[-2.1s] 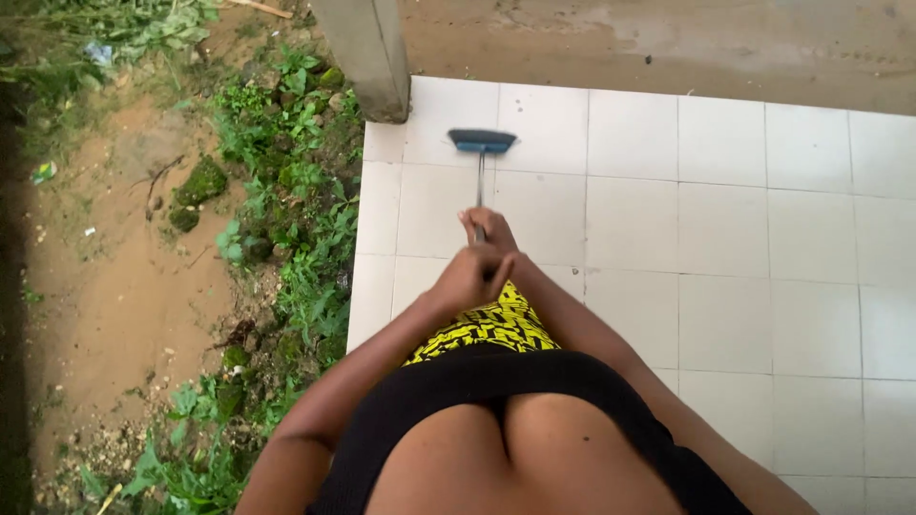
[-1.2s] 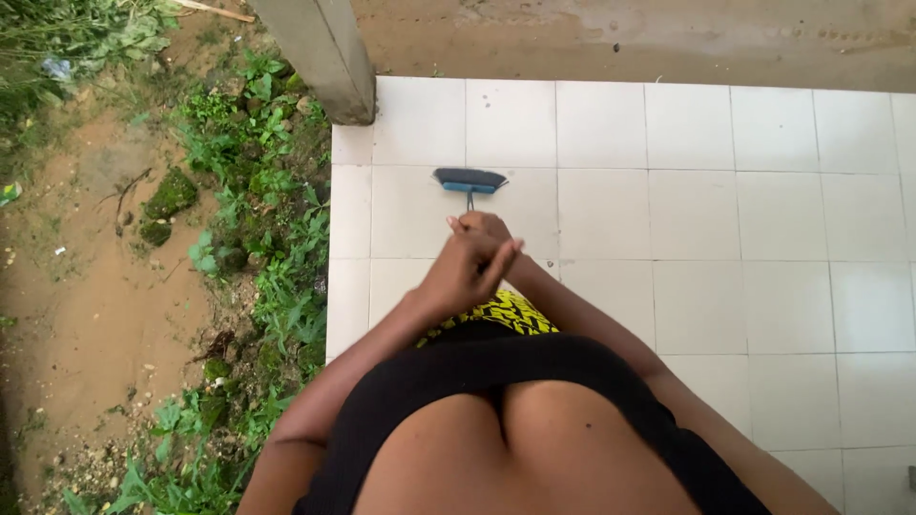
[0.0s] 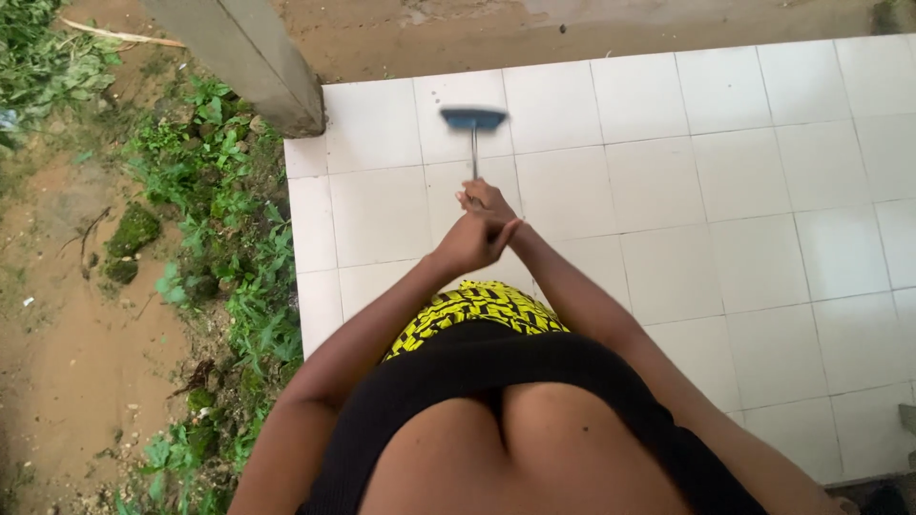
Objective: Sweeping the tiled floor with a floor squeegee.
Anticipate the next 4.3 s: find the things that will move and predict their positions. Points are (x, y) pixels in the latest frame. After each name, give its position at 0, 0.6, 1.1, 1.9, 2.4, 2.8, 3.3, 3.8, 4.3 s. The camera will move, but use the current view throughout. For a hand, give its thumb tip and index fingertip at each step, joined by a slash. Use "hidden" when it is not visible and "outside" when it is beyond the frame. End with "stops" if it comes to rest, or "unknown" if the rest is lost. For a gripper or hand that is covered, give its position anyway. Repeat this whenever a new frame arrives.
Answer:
blue-headed floor squeegee broom with metal handle: (474, 124) (493, 133) (513, 73) (559, 113) (527, 115) (530, 100) (533, 87) (549, 160) (580, 75)
left hand: (517, 226)/(499, 247) (543, 260)/(518, 273) (543, 236)/(522, 246) (553, 249)/(523, 257) (561, 244)/(536, 257) (549, 249)/(528, 260) (524, 205)/(531, 200) (535, 276)/(556, 270) (546, 239)/(545, 234)
right hand: (458, 191)/(472, 204) (475, 220)/(494, 227) (496, 183)/(502, 191) (502, 203)/(516, 205) (498, 208)/(511, 211) (496, 206)/(509, 213) (493, 165)/(505, 170) (518, 234)/(520, 236) (519, 182)/(528, 190)

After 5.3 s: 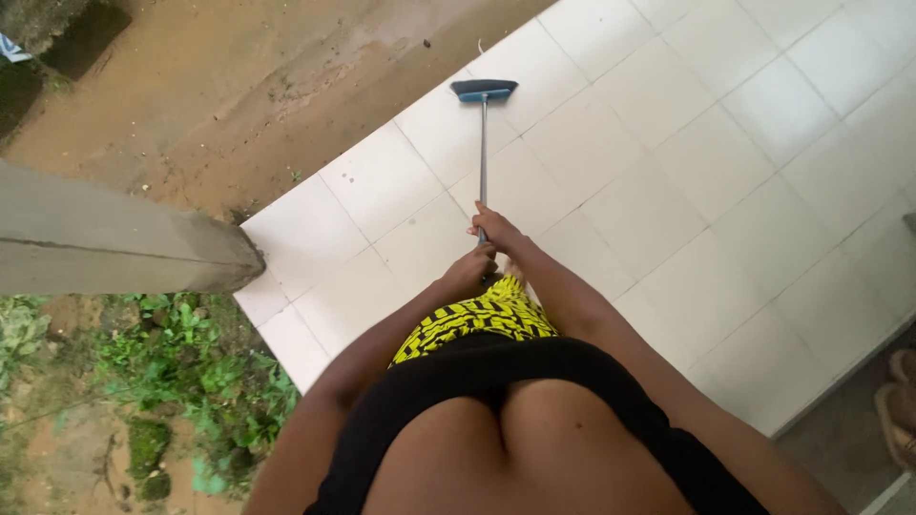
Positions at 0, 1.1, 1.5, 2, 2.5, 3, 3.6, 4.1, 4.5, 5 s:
blue-headed floor squeegee broom with metal handle: (484, 96) (550, 45) (602, 110) (548, 23) (560, 99) (536, 32) (618, 71) outside (612, 35) (635, 1)
left hand: (501, 280)/(489, 280) (608, 193)/(598, 193) (641, 205)/(625, 211) (585, 179)/(574, 187) (657, 183)/(637, 198) (609, 183)/(607, 183) (679, 162)/(653, 178) (624, 119)/(618, 120) (647, 125)/(625, 139) (617, 121)/(602, 124)
right hand: (469, 230)/(480, 232) (532, 160)/(550, 163) (560, 189)/(573, 192) (537, 145)/(536, 149) (555, 180)/(555, 179) (543, 152)/(548, 154) (597, 143)/(598, 148) (580, 85)/(579, 90) (580, 130)/(581, 125) (580, 109)/(579, 106)

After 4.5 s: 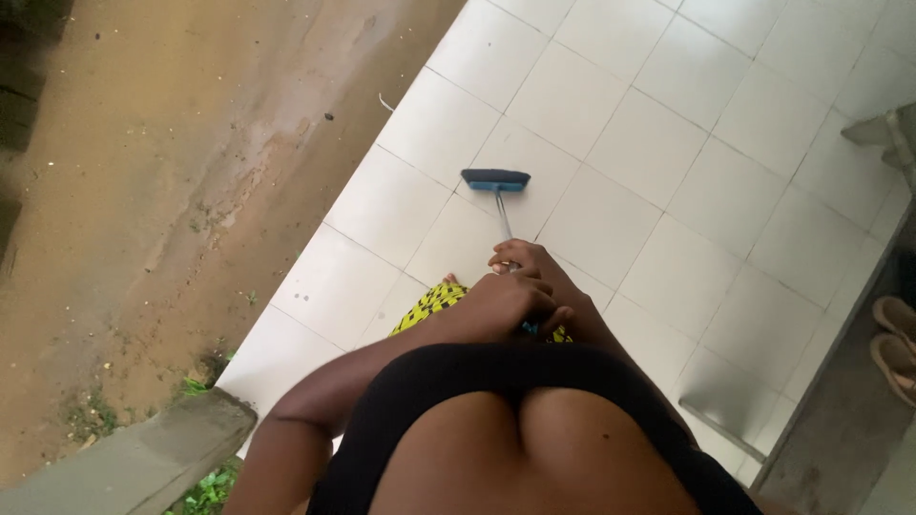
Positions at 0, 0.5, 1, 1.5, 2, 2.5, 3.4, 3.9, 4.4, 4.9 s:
blue-headed floor squeegee broom with metal handle: (495, 186) (508, 103) (542, 98) (551, 17) (500, 60) outside outside outside outside outside
left hand: (562, 320)/(545, 325) (532, 256)/(519, 258) (592, 197)/(573, 206) (573, 188)/(560, 193) (523, 134)/(512, 138) (423, 101)/(431, 94) (436, 49)/(447, 48) outside outside outside
right hand: (500, 267)/(499, 258) (494, 205)/(492, 199) (511, 165)/(521, 177) (516, 146)/(525, 147) (457, 134)/(476, 152) (420, 81)/(428, 96) (434, 36)/(447, 54) (441, 19)/(459, 34) outside (429, 9)/(450, 30)

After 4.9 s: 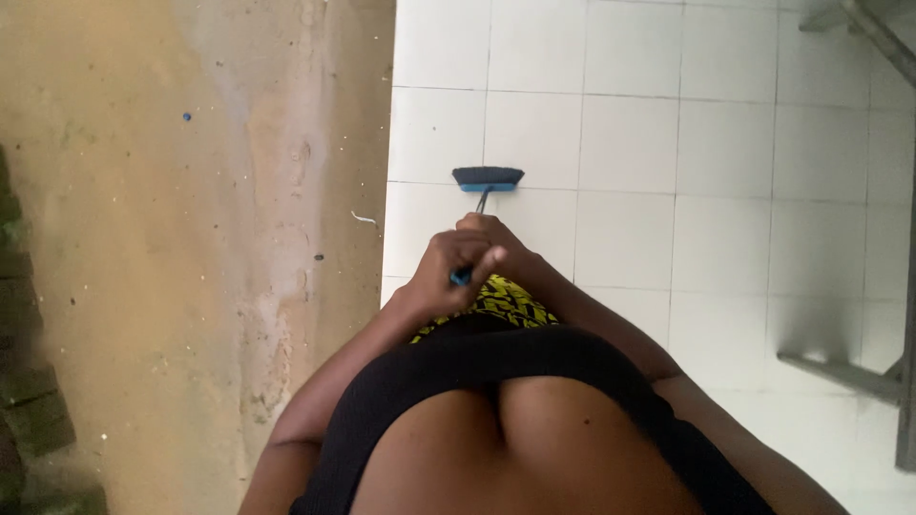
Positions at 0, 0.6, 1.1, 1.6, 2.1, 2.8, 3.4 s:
blue-headed floor squeegee broom with metal handle: (488, 185) (485, 136) (532, 336) (575, 327) (617, 256) (625, 187) (683, 232)
left hand: (501, 251)/(473, 281) (490, 329)/(471, 321) outside/(542, 500) (628, 499)/(586, 485) (606, 455)/(591, 439) (603, 355)/(575, 345) (723, 405)/(670, 396)
right hand: (442, 244)/(467, 247) (459, 237)/(470, 244) (488, 378)/(502, 366) (544, 373)/(546, 365) (548, 323)/(554, 313) (568, 269)/(579, 264) (632, 309)/(653, 302)

